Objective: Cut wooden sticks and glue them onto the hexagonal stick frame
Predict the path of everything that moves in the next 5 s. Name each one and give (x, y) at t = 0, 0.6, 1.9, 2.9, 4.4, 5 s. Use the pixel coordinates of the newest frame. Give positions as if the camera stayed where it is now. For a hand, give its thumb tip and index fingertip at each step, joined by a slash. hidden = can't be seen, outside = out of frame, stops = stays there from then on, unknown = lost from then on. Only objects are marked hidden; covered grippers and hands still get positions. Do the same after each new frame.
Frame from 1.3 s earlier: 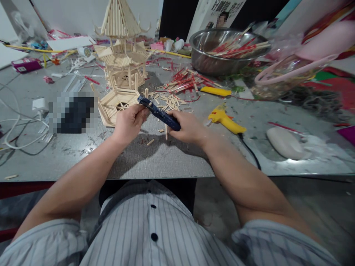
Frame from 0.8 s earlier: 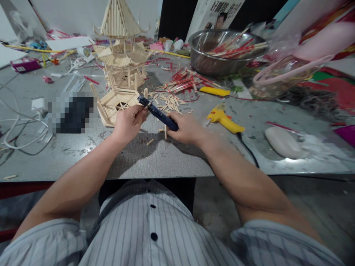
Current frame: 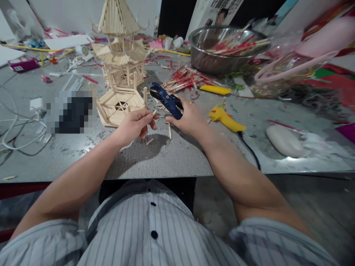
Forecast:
blue cutting pliers: (165, 100) (166, 107) (167, 106) (167, 106) (172, 96) (172, 96)
short wooden stick: (154, 113) (158, 119) (140, 102) (126, 116) (132, 114) (132, 115)
short wooden stick: hidden hidden (160, 116) (151, 125) (155, 127) (155, 127)
left hand: (155, 115)/(157, 121) (157, 122)/(153, 128) (146, 101)/(143, 110) (130, 124)/(129, 124) (133, 122)/(130, 125) (133, 122)/(129, 126)
right hand: (166, 118)/(174, 96) (165, 118)/(178, 104) (159, 118)/(156, 116) (152, 128)/(151, 127) (183, 100)/(181, 99) (183, 103)/(180, 100)

